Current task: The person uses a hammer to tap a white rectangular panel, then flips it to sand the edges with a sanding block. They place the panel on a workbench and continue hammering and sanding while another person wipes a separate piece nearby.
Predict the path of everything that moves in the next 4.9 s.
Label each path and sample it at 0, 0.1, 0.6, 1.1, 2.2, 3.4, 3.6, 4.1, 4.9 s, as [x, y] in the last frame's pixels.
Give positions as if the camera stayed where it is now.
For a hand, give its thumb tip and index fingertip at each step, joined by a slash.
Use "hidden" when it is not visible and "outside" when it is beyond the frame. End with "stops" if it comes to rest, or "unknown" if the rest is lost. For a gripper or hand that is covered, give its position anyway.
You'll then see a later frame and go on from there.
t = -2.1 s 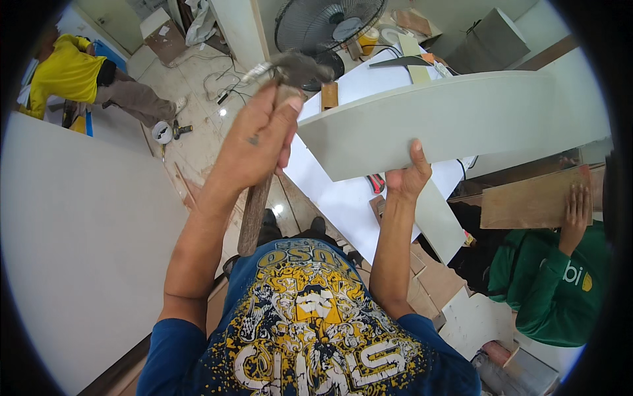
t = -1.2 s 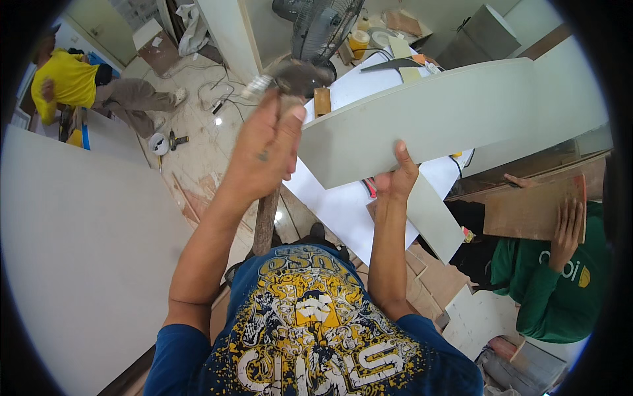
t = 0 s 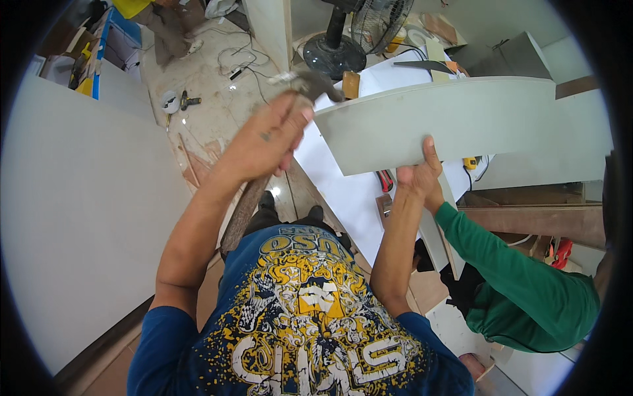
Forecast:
claw hammer with wooden handle: [270, 158] [273, 141] [275, 147] [276, 161] [266, 153] [391, 147] [394, 122] [399, 123] [399, 123]
white laminated plywood panel: [435, 121] [435, 120] [438, 122] [442, 123] [431, 139] [473, 233] [464, 225] [464, 208] [451, 205]
left hand: [311, 112]/[309, 120] [308, 103]/[307, 111] [309, 104]/[303, 116] [316, 114]/[312, 124] [304, 121]/[300, 127] [408, 154]/[411, 148] [408, 143]/[416, 138] [465, 173]/[460, 180] [414, 194]/[418, 184]
right hand: [424, 137]/[417, 119] [425, 136]/[417, 117] [428, 140]/[430, 120] [427, 144]/[429, 121] [438, 148]/[437, 136] [470, 245]/[471, 240] [464, 241]/[462, 237] [456, 227]/[454, 220] [453, 218]/[448, 211]

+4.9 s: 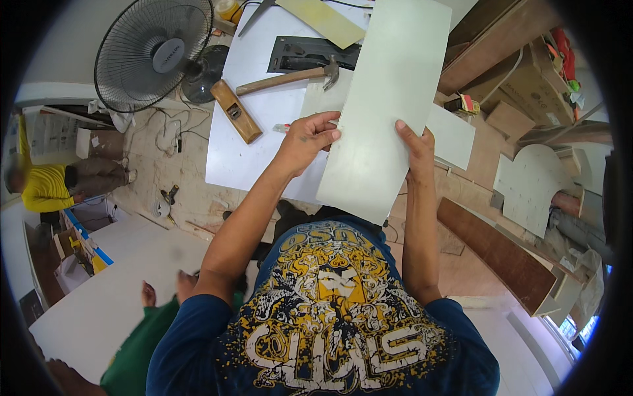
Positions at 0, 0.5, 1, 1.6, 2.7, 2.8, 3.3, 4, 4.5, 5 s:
white laminated plywood panel: [389, 107] [470, 132] [446, 129] [242, 165] [239, 162] [236, 165] [245, 173] [241, 175] [248, 169] [243, 170]
small wooden block plane: [343, 160] [343, 160] [348, 164] [219, 227] [256, 248] [264, 248] [293, 244] [294, 248] [296, 249] [290, 238]
left hand: [339, 134]/[341, 117] [317, 173]/[319, 160] [338, 168]/[346, 158] [211, 234]/[221, 222] [249, 252]/[258, 241] [258, 253]/[265, 242] [304, 243]/[285, 243] [302, 248]/[288, 249] [306, 249]/[290, 249] [302, 236]/[281, 238]
right hand: [398, 121]/[396, 113] [479, 148]/[480, 141] [452, 155]/[454, 145] [250, 168]/[249, 154] [249, 162]/[244, 142] [249, 166]/[240, 149] [260, 196]/[245, 195] [269, 216]/[246, 203] [268, 213]/[251, 199] [246, 185]/[239, 178]

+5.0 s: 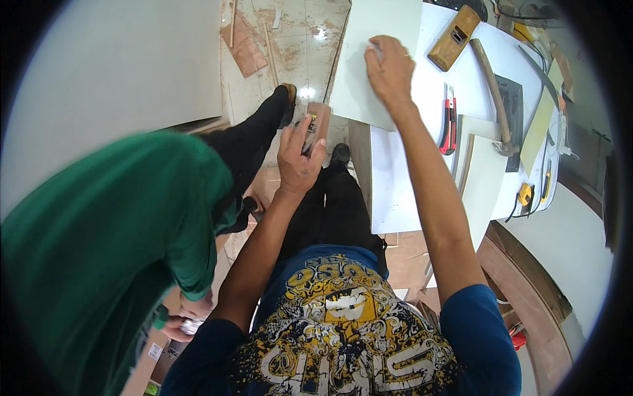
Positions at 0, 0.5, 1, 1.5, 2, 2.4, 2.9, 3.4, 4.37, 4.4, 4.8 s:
small wooden block plane: [315, 129] [323, 115] [336, 61] [350, 1] outside outside [299, 144] [300, 120] [337, 60] [338, 55] [348, 17]
left hand: [322, 144]/[309, 117] [331, 130]/[324, 98] [344, 78]/[337, 46] [358, 17]/outside outside outside [295, 140]/[300, 145] [306, 128]/[295, 114] [348, 77]/[339, 48] [349, 71]/[340, 43] [359, 33]/[349, 8]
right hand: [369, 53]/[373, 41] [366, 55]/[376, 33] [367, 59]/[376, 38] [367, 63]/[375, 41] [366, 63]/[374, 42] [366, 63]/[375, 40] [351, 60]/[351, 34] [357, 81]/[354, 56] [364, 71]/[363, 49] stops

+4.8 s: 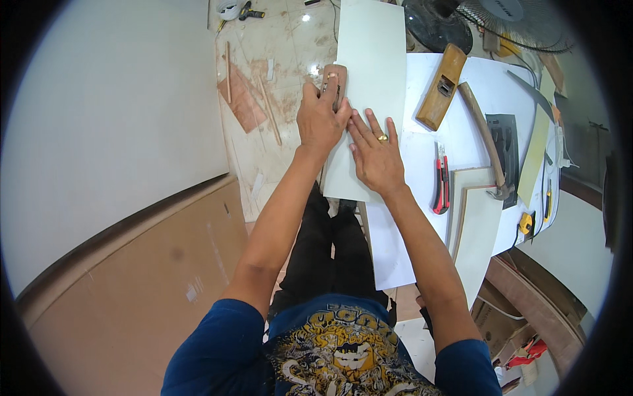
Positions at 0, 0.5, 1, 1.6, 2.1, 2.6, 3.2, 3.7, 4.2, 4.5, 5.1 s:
small wooden block plane: [333, 87] [333, 7] [285, 129] [283, 173] [274, 189] [272, 181] [270, 185] [288, 116] [269, 96] [235, 134] [220, 123]
left hand: [346, 103]/[333, 77] [342, 11]/outside [272, 125]/[284, 123] [273, 175]/[284, 173] [264, 187]/[278, 188] [263, 175]/[275, 182] [265, 180]/[270, 186] [285, 136]/[260, 95] [259, 120]/[265, 48] [222, 144]/[246, 92] [219, 119]/[221, 124]
right hand: [354, 145]/[351, 121] [356, 146]/[354, 122] [333, 133]/[342, 101] [340, 118]/[352, 97] [345, 134]/[346, 109] [337, 102]/[347, 75] [327, 49]/[339, 29] [310, 86]/[313, 54] [283, 120]/[283, 98] [269, 98]/[270, 99] [348, 132]/[366, 104]

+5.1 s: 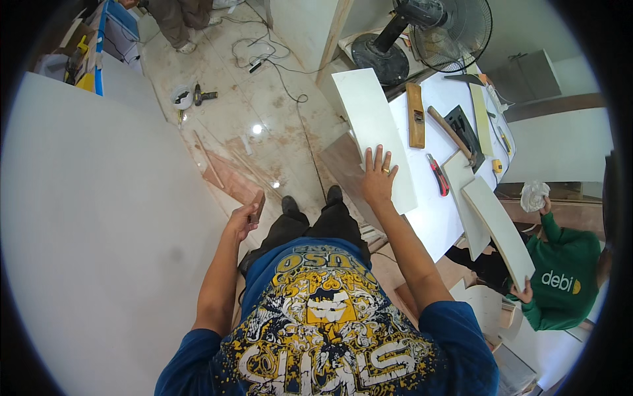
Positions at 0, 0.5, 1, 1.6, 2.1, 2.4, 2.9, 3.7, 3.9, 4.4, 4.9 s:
white laminated plywood panel: [376, 139] [401, 133] [403, 134] [384, 168] [357, 160] [364, 153] [373, 143] [364, 143] stops
small wooden block plane: [256, 207] [272, 194] [277, 201] [296, 157] [315, 219] [342, 218] [382, 219] [363, 227] [363, 220] [352, 159] [345, 88]
left hand: [256, 203]/[256, 207] [274, 192]/[273, 192] [281, 196]/[278, 199] [298, 176]/[294, 153] [322, 231]/[320, 214] [350, 230]/[349, 215] [387, 227]/[386, 215] [371, 234]/[359, 221] [371, 225]/[359, 212] [362, 167]/[348, 153] [353, 96]/[340, 83]
right hand: [367, 173]/[371, 149] [407, 163]/[417, 135] [420, 146]/[423, 137] [414, 150]/[398, 141] [351, 133]/[341, 133] [350, 120]/[342, 110] [358, 162]/[354, 138] [366, 153]/[366, 132] [367, 154]/[366, 134] stops

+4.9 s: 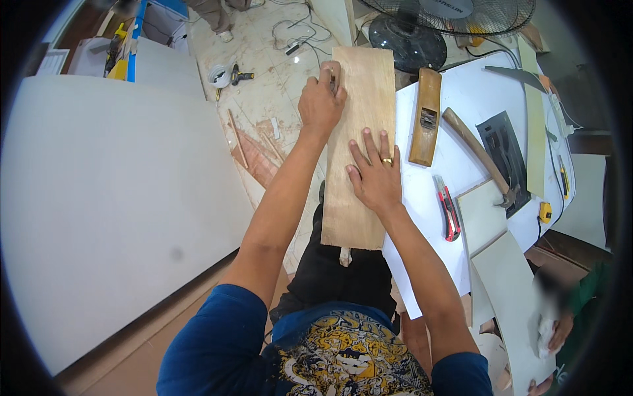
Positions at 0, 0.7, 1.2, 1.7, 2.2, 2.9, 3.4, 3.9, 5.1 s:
white laminated plywood panel: [360, 147] [360, 147] [360, 147] [360, 147] [360, 147] [360, 147] [360, 147] [379, 149] [430, 216]
small wooden block plane: [329, 78] [317, 187] [324, 115] [321, 27] [325, 102] [295, 23] [283, 144] [286, 183] [376, 152]
left hand: [340, 88]/[324, 72] [328, 198]/[317, 172] [337, 129]/[327, 105] [328, 29]/[315, 16] [335, 113]/[323, 90] [317, 19]/[310, 14] [274, 136]/[288, 139] [280, 178]/[293, 180] [367, 165]/[372, 136]
right hand: [350, 169]/[352, 144] [355, 165]/[359, 139] [355, 169]/[358, 142] [355, 171]/[357, 145] [354, 170]/[359, 144] [354, 169]/[356, 142] [329, 98]/[338, 75] [328, 56]/[340, 61] [456, 233]/[471, 211]

